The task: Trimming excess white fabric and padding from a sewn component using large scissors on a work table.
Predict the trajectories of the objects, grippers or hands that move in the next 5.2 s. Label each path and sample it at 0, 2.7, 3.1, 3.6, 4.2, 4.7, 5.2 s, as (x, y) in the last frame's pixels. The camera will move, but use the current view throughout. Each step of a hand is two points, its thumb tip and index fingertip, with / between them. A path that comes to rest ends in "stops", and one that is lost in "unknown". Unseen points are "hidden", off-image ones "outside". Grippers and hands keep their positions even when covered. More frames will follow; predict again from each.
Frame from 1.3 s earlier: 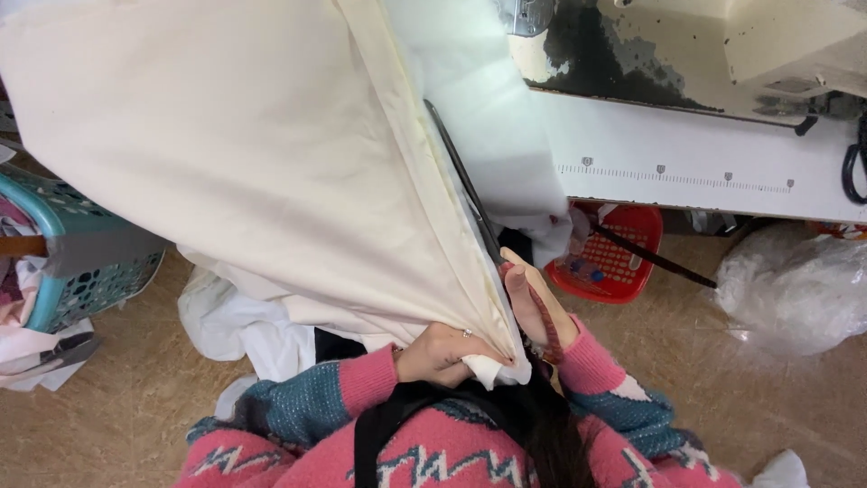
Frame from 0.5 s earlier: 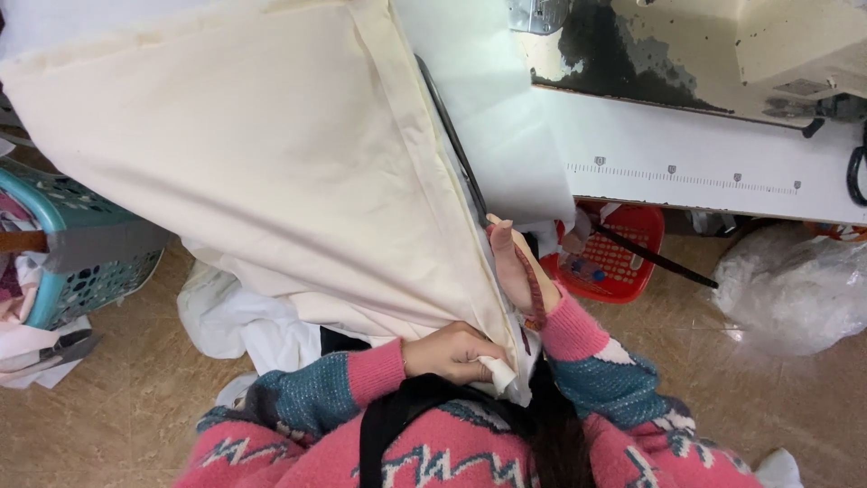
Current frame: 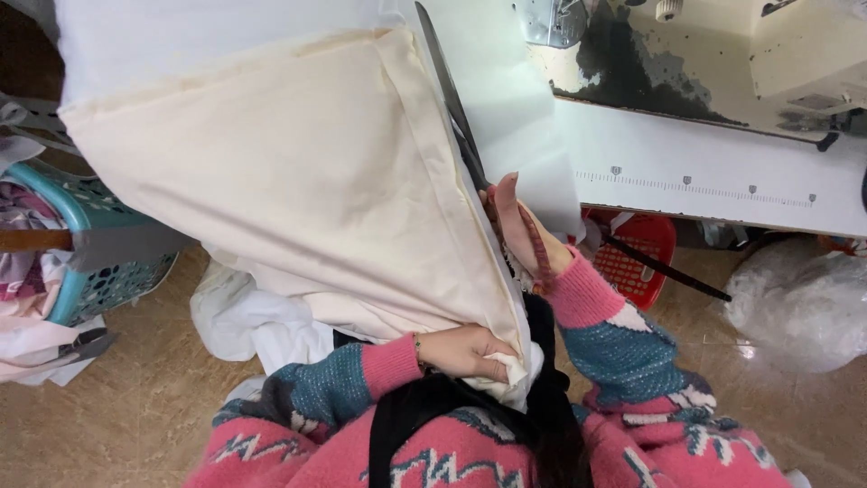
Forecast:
large red-handled scissors: (481, 183) (656, 223) (663, 191) (646, 177) (558, 177) (557, 171) (571, 201)
cream fabric panel with white padding: (312, 183) hidden (254, 35) outside (231, 3) outside outside
narrow white padding strip: (526, 149) hidden (487, 183) (446, 155) (437, 167) (449, 171) (457, 170)
right hand: (509, 174)/(472, 181) (751, 228)/(660, 260) (747, 189)/(665, 206) (711, 162)/(622, 191) (610, 161)/(589, 203) (609, 152)/(587, 199) (626, 217)/(617, 235)

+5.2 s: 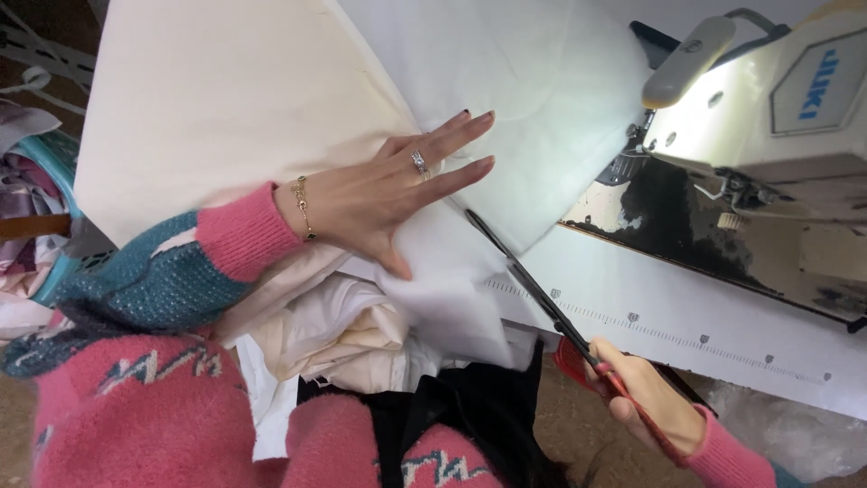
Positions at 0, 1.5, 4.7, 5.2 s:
large red-handled scissors: (572, 335) (751, 277) stops
cream fabric panel with white padding: (257, 102) (194, 160) (350, 75) (299, 118)
narrow white padding strip: (458, 309) (616, 422) hidden hidden
left hand: (427, 294)/(493, 164) (407, 95)/(362, 29) outside (79, 38)/(81, 68)
right hand: (621, 399)/(610, 387) (629, 402)/(635, 396) (592, 317)/(637, 295) (596, 251)/(641, 224)

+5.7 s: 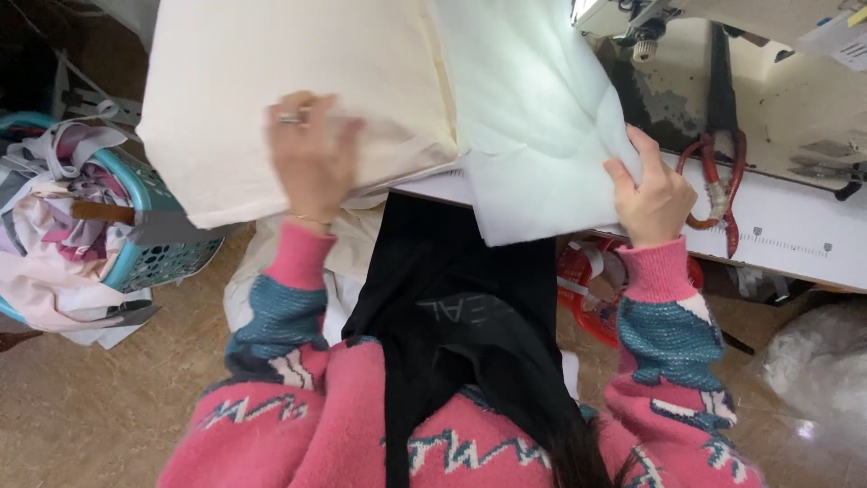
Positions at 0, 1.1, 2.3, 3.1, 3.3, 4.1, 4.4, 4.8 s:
large red-handled scissors: (721, 122) (721, 122) (493, 273) (475, 226) (486, 239) (490, 298) (500, 293) (471, 232)
cream fabric panel with white padding: (332, 75) (326, 80) (309, 100) (304, 94) (305, 90) (316, 145) (319, 146) (306, 135)
left hand: (365, 120)/(336, 105) (441, 176)/(450, 153) (432, 167)/(446, 146) (451, 144)/(443, 115) (437, 126)/(438, 126) (461, 286)/(471, 277) (456, 286)/(462, 274) (448, 286)/(454, 281)
right hand: (608, 157)/(630, 131) (715, 169)/(754, 148) (530, 304)/(484, 299) (497, 246)/(476, 277) (531, 259)/(480, 277) (508, 336)/(492, 343) (537, 331)/(494, 336) (491, 240)/(459, 269)

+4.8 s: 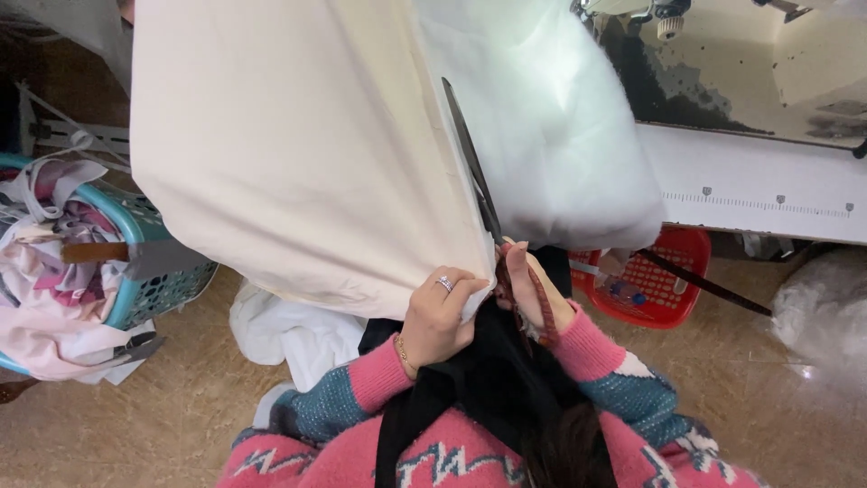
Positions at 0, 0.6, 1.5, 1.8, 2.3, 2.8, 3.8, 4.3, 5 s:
large red-handled scissors: (494, 230) (479, 175) (444, 88) (436, 68) outside (443, 23) (510, 116) (730, 303) (553, 340)
cream fabric panel with white padding: (312, 149) (307, 164) (302, 147) (298, 144) (292, 116) (287, 96) (294, 96) (341, 166) (331, 177)
left hand: (480, 291)/(486, 284) (480, 298)/(476, 296) (472, 300)/(469, 294) (469, 297)/(468, 291) (465, 296)/(465, 288) (437, 260)/(439, 249) outside (459, 301)/(469, 287) (473, 271)/(460, 247)
right hand: (516, 236)/(483, 268) (519, 160)/(475, 216) (464, 35)/(438, 126) (443, 14)/(452, 101) outside/(407, 36) outside/(451, 59) (518, 138)/(536, 147) (738, 328)/(745, 315) (569, 363)/(532, 343)

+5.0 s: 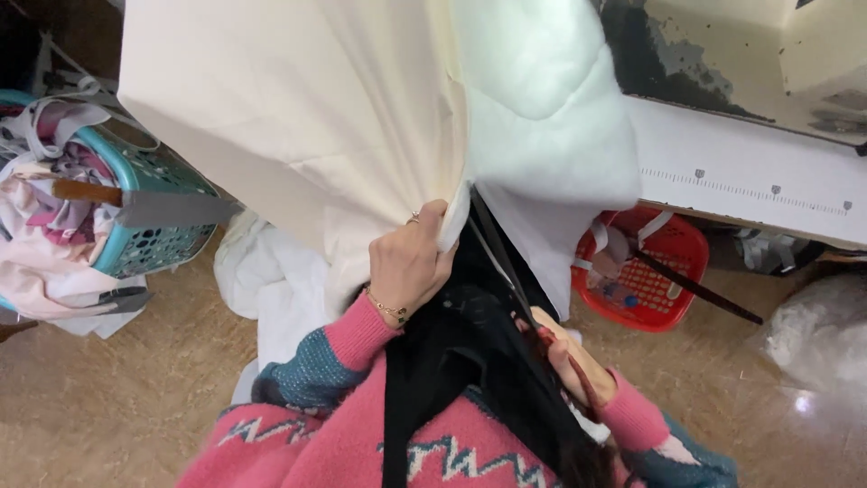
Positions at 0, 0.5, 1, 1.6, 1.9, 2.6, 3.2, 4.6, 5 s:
large red-handled scissors: (528, 314) (519, 316) (482, 242) (492, 215) (475, 162) (463, 63) (455, 41) outside outside
cream fabric panel with white padding: (318, 122) (304, 108) (300, 111) (300, 91) (300, 73) (299, 67) (295, 61) (284, 15) outside
left hand: (454, 236)/(442, 210) (449, 234)/(437, 227) (444, 232)/(440, 236) (441, 239)/(429, 239) (439, 239)/(429, 238) (437, 242)/(429, 240) (428, 242)/(428, 235) outside outside
right hand: (541, 337)/(508, 318) (550, 349)/(502, 327) (504, 275)/(466, 278) (533, 224)/(475, 245) (509, 159)/(464, 201) (489, 36)/(453, 115) (488, 0)/(448, 92) outside outside

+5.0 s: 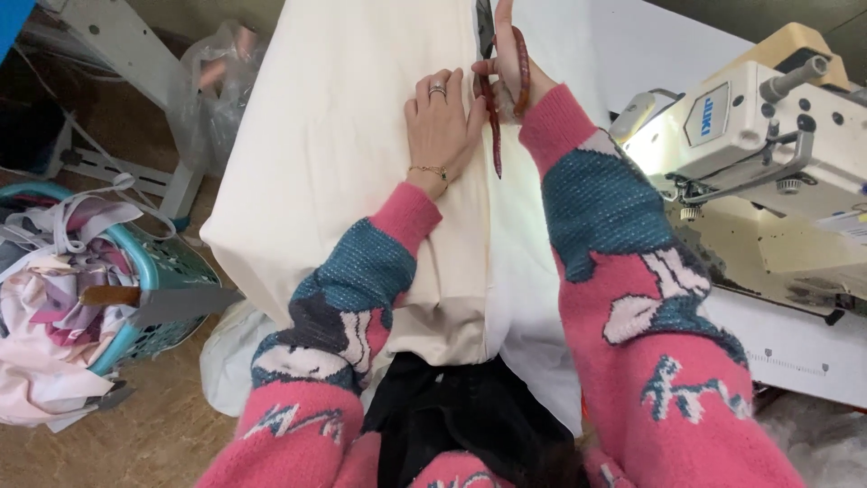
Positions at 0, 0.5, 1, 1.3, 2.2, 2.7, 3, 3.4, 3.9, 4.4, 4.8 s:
large red-handled scissors: (486, 47) (515, 104) (517, 190) (608, 351) (610, 478) (571, 439) (525, 367) (531, 371) (540, 371) (541, 373) (522, 316)
cream fabric panel with white padding: (352, 156) (347, 157) (330, 220) (341, 212) (375, 266) (373, 272) (364, 256) (362, 249) (351, 237) stops
left hand: (480, 98)/(461, 74) (485, 100)/(445, 63) (339, 111)/(349, 99) (386, 302)/(398, 282) (440, 426)/(448, 429) (439, 457)/(453, 467) (443, 443)/(476, 449) (446, 430)/(471, 425) (499, 178)/(473, 127) (446, 182)/(469, 180) (435, 184)/(454, 188)
right hand: outside/(478, 72) (502, 90)/(520, 136) (521, 216)/(522, 211) (615, 380)/(618, 371) outside (618, 480)/(554, 453) (557, 400)/(507, 385) (559, 397)/(527, 413) (567, 403)/(542, 414) (590, 403)/(518, 404) (557, 325)/(500, 340)

